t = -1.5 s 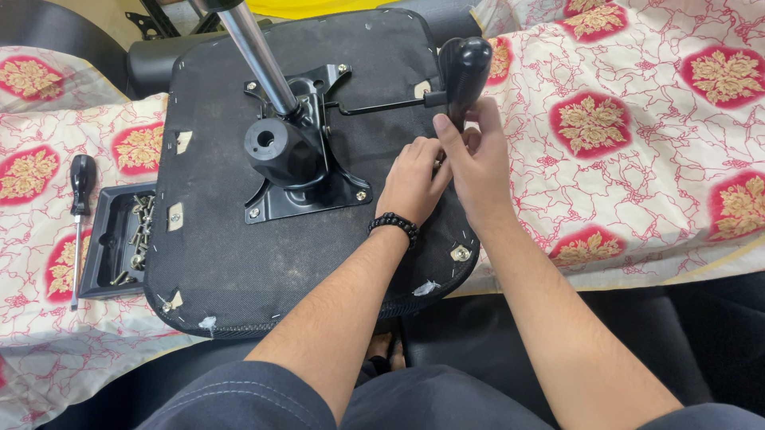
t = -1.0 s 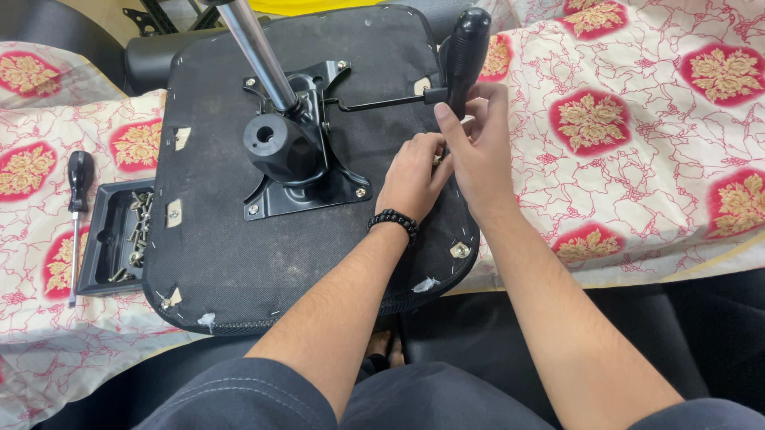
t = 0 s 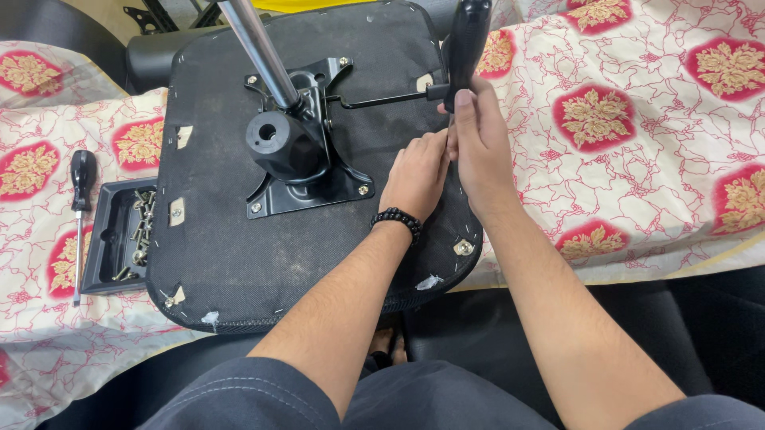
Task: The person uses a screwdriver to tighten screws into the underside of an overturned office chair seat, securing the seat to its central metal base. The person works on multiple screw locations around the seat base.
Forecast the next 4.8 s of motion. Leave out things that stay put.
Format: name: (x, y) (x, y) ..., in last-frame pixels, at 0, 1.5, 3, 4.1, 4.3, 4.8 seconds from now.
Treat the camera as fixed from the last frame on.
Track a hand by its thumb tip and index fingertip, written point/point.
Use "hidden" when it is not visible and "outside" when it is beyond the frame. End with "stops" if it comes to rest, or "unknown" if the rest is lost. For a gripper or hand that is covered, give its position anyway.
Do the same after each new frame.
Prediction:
black-handled Phillips screwdriver: (460, 79) (454, 79) (463, 85) (447, 89) (472, 88) (462, 99)
right hand: (463, 100)/(458, 83) (458, 96)/(449, 82) (451, 99)/(460, 78) (444, 108)/(442, 95) (447, 91)/(472, 80) (437, 110)/(463, 95)

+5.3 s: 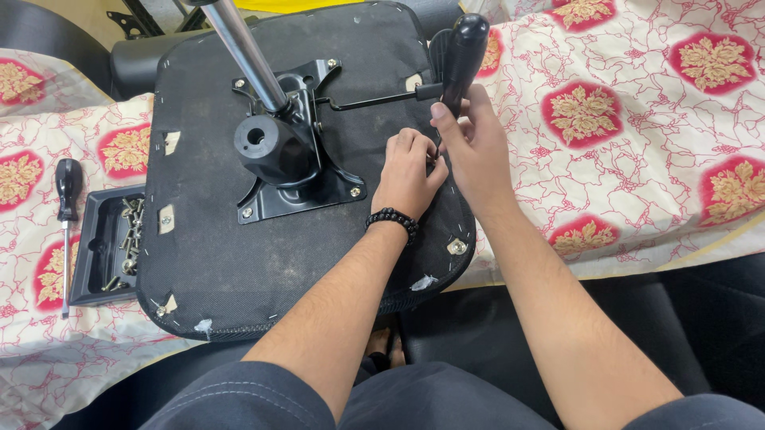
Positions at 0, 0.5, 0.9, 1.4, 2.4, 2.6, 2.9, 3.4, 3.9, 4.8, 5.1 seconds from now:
black-handled Phillips screwdriver: (454, 93) (464, 90) (471, 89) (450, 84) (454, 99) (450, 100) (453, 95) (454, 92) (455, 91) (458, 93) (458, 100)
right hand: (435, 104)/(444, 96) (451, 108)/(444, 95) (447, 106)/(459, 74) (437, 114)/(430, 98) (430, 128)/(446, 113) (440, 125)/(438, 96) (434, 119)/(451, 100) (442, 120)/(446, 101) (449, 115)/(448, 95) (439, 115)/(460, 94) (441, 122)/(450, 105)

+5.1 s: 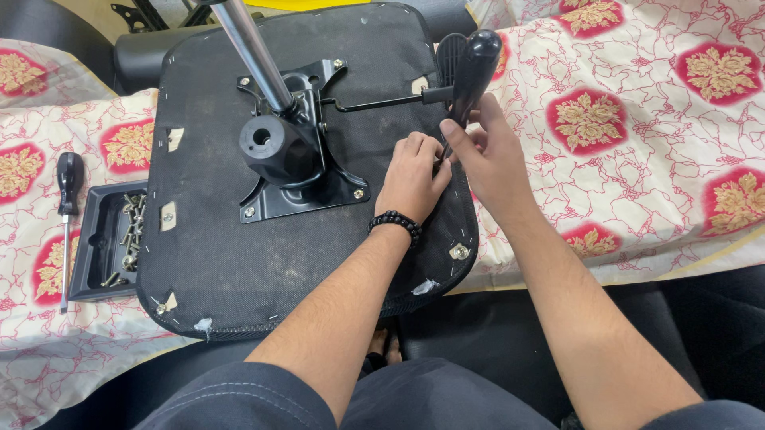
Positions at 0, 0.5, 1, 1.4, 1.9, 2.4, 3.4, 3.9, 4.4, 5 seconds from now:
black-handled Phillips screwdriver: (464, 102) (459, 94) (478, 98) (458, 107) (439, 105) (447, 104) (460, 108) (471, 98) (479, 112) (539, 141)
right hand: (446, 124)/(456, 106) (457, 117)/(448, 102) (453, 117)/(472, 88) (435, 137)/(448, 101) (428, 132)/(438, 107) (443, 133)/(435, 112) (443, 139)/(447, 114) (455, 121)/(456, 93) (445, 125)/(459, 110) (520, 135)/(523, 144)

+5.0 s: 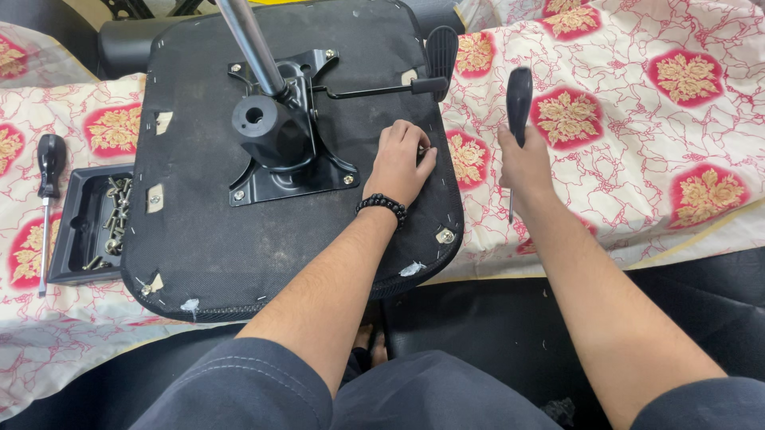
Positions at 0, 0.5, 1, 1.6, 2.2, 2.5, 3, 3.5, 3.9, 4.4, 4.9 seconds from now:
black-handled Phillips screwdriver: (518, 134) (486, 152) (425, 150) (407, 156) (426, 151) (412, 149) (396, 149) (360, 151) (243, 141) (193, 128) (180, 137)
small silver screw: (422, 149) (430, 134) stops
left hand: (432, 153)/(424, 147) (409, 175)/(411, 163) (152, 214)/(160, 205) (75, 224)/(72, 214) (83, 224)/(78, 220) (101, 226)/(99, 220) (115, 221)/(111, 217) (119, 118)/(117, 116) (152, 105)/(159, 101) (154, 105)/(166, 99) (151, 109)/(166, 102)
right hand: (500, 128)/(503, 137) (478, 150)/(478, 153) (409, 141)/(421, 146) (393, 160)/(420, 151) (410, 162)/(442, 150) (403, 149)/(411, 153) (391, 138)/(392, 150) (361, 139)/(354, 150) (241, 138)/(243, 138) (188, 122)/(190, 126) (173, 128)/(176, 138)

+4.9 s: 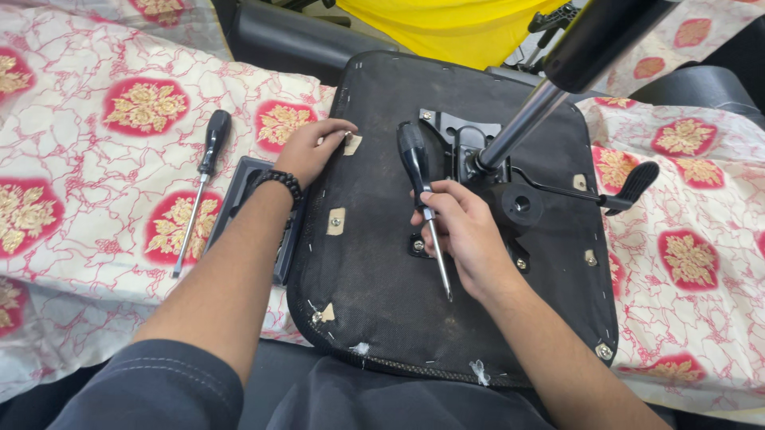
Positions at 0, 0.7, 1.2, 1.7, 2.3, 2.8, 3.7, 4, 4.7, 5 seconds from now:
black-handled Phillips screwdriver: (424, 201) (422, 198) (418, 189) (419, 193) (437, 129) (431, 97) (420, 84) (413, 81) (387, 74) (378, 65)
left hand: (344, 133)/(355, 129) (345, 130)/(356, 125) (344, 129)/(350, 122) (356, 136)/(354, 127) (350, 133)/(355, 129) (344, 131)/(350, 126) (353, 136)/(357, 124) (352, 137)/(359, 129) (363, 140)/(359, 126) (364, 131)/(359, 126)
right hand: (428, 193)/(414, 197) (425, 190)/(414, 194) (422, 182)/(407, 187) (424, 186)/(410, 191) (422, 133)/(430, 125) (414, 101)/(432, 89) (401, 98)/(413, 79) (393, 96)/(409, 71) (361, 88)/(380, 68) (359, 73)/(364, 68)

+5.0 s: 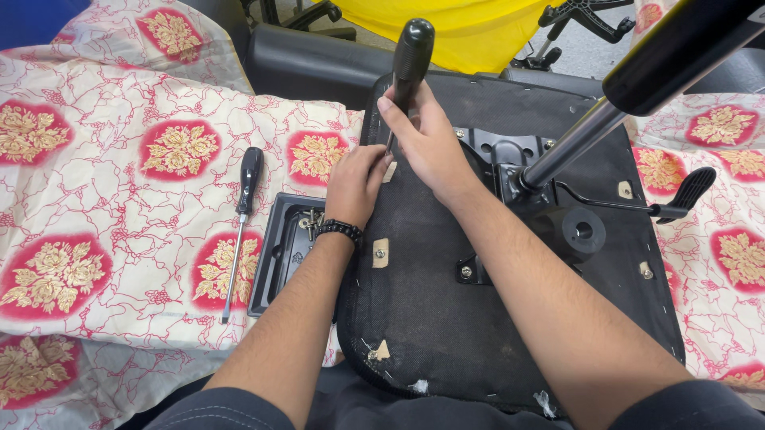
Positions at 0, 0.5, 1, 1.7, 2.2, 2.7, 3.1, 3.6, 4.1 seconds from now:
left hand: (389, 159)/(383, 153) (387, 159)/(385, 149) (391, 156)/(389, 149) (388, 160)/(388, 149) (390, 155)/(391, 144) (390, 154)/(389, 146) (393, 155)/(390, 144) (397, 151)/(394, 136) (397, 152)/(392, 136)
right hand: (385, 106)/(388, 98) (377, 126)/(393, 92) (385, 121)/(396, 100) (404, 120)/(399, 97) (389, 130)/(385, 105) (382, 123)/(387, 96) (391, 120)/(394, 91) (394, 119)/(405, 90) (393, 117)/(410, 90)

